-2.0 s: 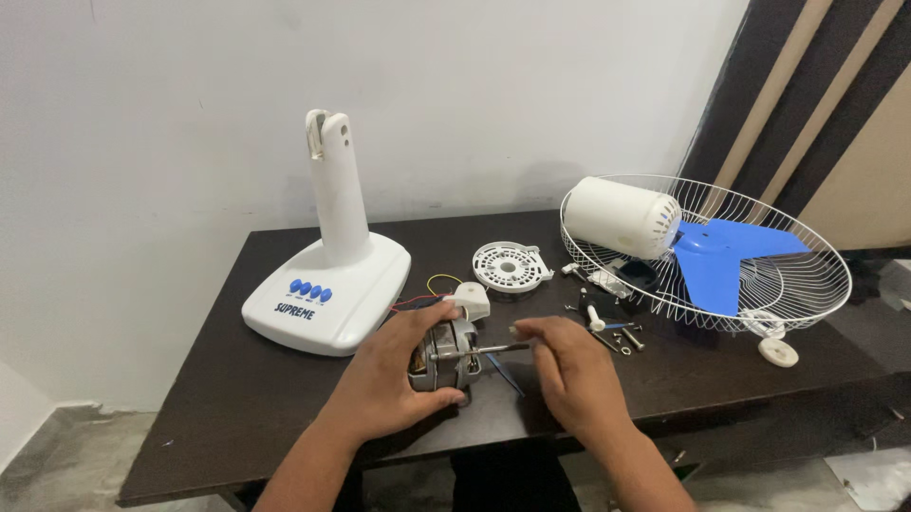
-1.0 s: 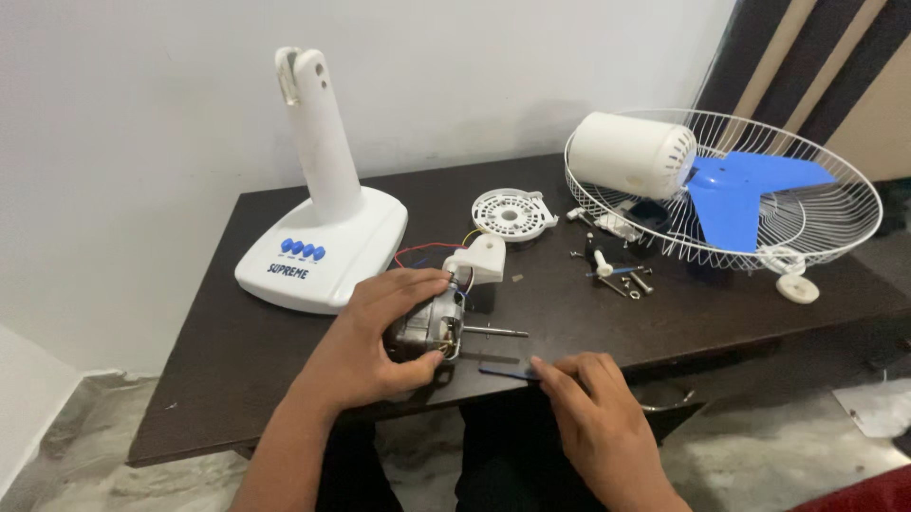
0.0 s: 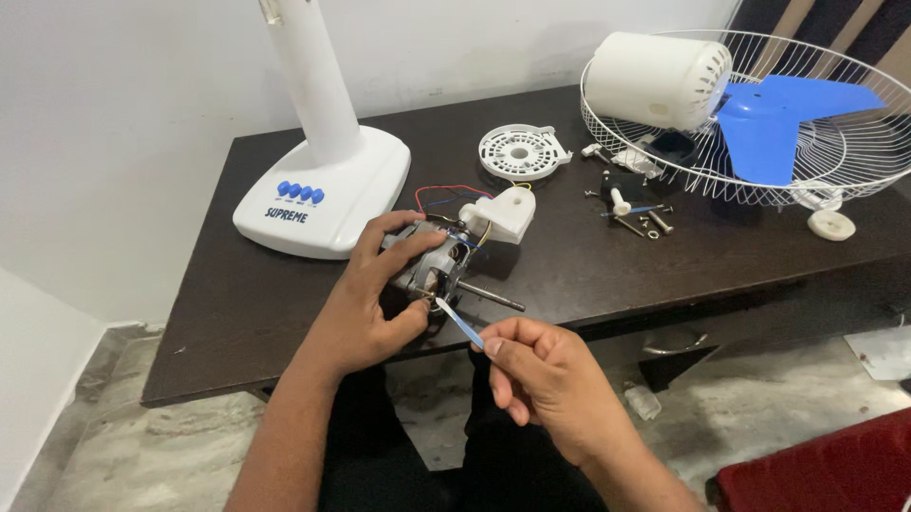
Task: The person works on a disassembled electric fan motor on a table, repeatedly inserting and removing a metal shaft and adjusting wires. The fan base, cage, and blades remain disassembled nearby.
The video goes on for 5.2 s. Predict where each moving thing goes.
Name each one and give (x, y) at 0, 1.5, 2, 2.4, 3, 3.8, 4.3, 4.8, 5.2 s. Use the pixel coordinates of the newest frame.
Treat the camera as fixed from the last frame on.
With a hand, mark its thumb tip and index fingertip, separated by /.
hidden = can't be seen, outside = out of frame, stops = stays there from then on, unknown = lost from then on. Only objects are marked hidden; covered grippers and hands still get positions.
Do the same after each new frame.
metal fan motor with shaft and white bracket: (438, 267) (436, 249) stops
thin blue stick tool with pale tip: (463, 326) (474, 278) (467, 276) (466, 274) (464, 271) (467, 273) stops
left hand: (422, 315)/(441, 239) (441, 288)/(449, 257) (445, 287)/(448, 269) stops
right hand: (491, 340)/(478, 347) (495, 274)/(486, 300) (479, 279)/(478, 289) (477, 287)/(485, 279) (476, 283)/(484, 280) (470, 297)/(472, 281) (487, 272)/(487, 292) (495, 269)/(486, 303) (474, 286)/(471, 269)

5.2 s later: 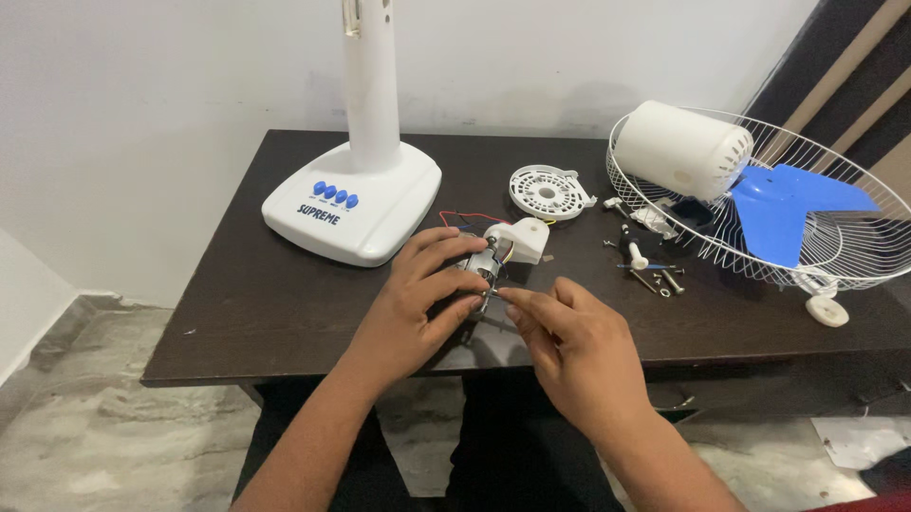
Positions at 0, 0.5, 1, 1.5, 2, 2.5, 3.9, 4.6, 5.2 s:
left hand: (481, 306)/(481, 292) (480, 308)/(483, 291) (478, 304)/(479, 273) (479, 303)/(473, 239) (475, 303)/(472, 245) (478, 305)/(476, 292) stops
right hand: (513, 315)/(508, 297) (529, 308)/(518, 330) (513, 300)/(512, 305) (519, 299)/(513, 305) (520, 304)/(510, 319) (513, 308)/(509, 298) (506, 316)/(507, 300) (512, 312)/(509, 317) (510, 320)/(511, 328)

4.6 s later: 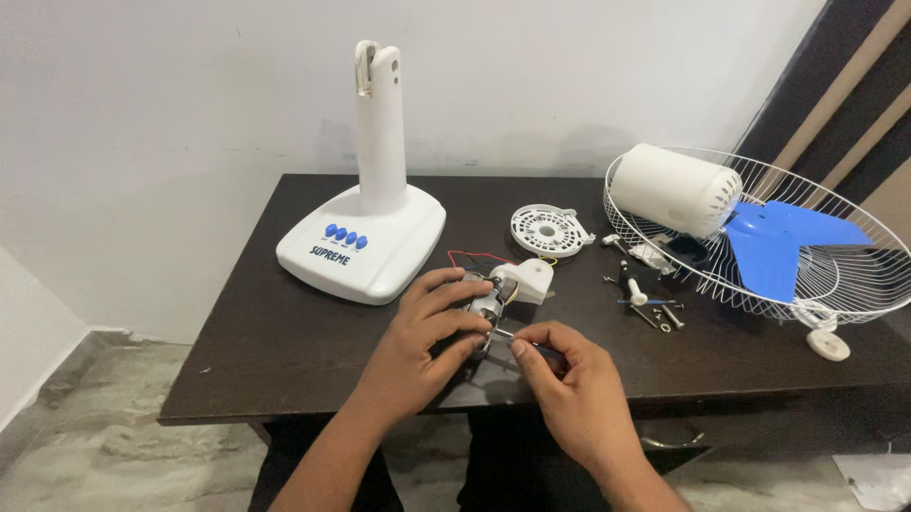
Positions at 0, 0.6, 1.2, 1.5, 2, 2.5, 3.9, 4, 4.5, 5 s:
thin blue stick tool with pale tip: (505, 341) (505, 343) (508, 341) (510, 342) (503, 342) (564, 332) hidden hidden hidden hidden
left hand: (480, 344)/(484, 331) (480, 343)/(485, 332) (480, 346)/(489, 331) (481, 345)/(490, 331) (481, 348)/(489, 323) (477, 359)/(477, 294) (493, 356)/(484, 277) (493, 361)/(481, 280) (496, 359)/(483, 288) (494, 358)/(485, 289)
right hand: (518, 349)/(515, 355) (516, 358)/(517, 366) (523, 344)/(518, 358) (532, 333)/(514, 367) (517, 338)/(510, 363) (574, 341)/(570, 333) (500, 339)/(506, 331) (505, 322)/(510, 342) (510, 321)/(511, 341) (504, 326)/(506, 333)

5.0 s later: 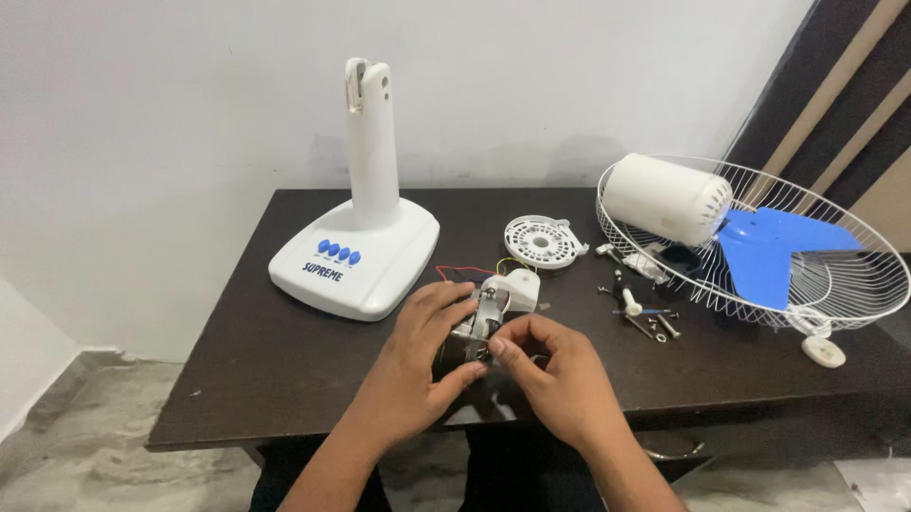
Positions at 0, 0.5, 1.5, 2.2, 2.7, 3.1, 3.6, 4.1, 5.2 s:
right hand: (496, 338)/(499, 345) (499, 329)/(493, 362) (496, 338)/(501, 345) (508, 324)/(503, 362) (502, 338)/(499, 363) (503, 324)/(500, 351) (507, 329)/(507, 351) (509, 315)/(504, 342) (501, 323)/(501, 357)

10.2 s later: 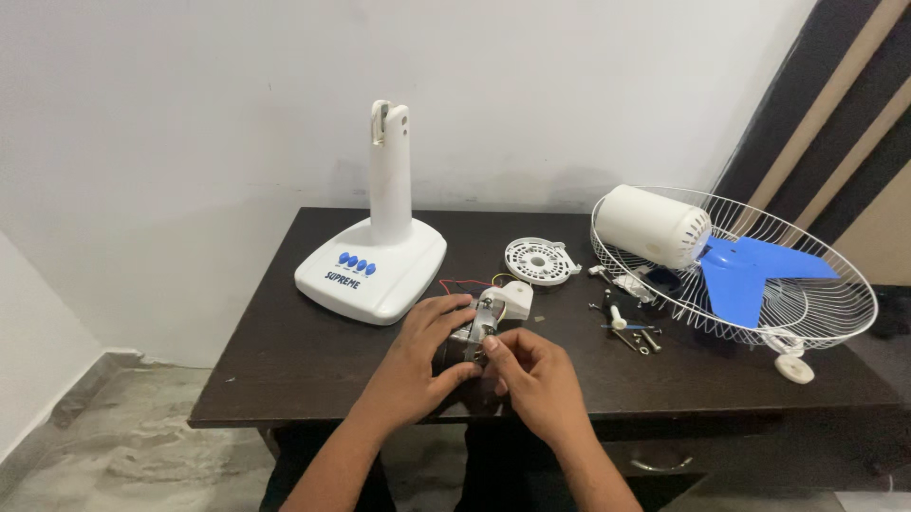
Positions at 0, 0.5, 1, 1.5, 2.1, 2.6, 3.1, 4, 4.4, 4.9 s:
right hand: (488, 345)/(487, 358) (490, 343)/(489, 351) (486, 356)/(488, 343) (481, 354)/(485, 344) (481, 351)/(488, 347) (481, 346)/(493, 348) (474, 356)/(489, 337) stops

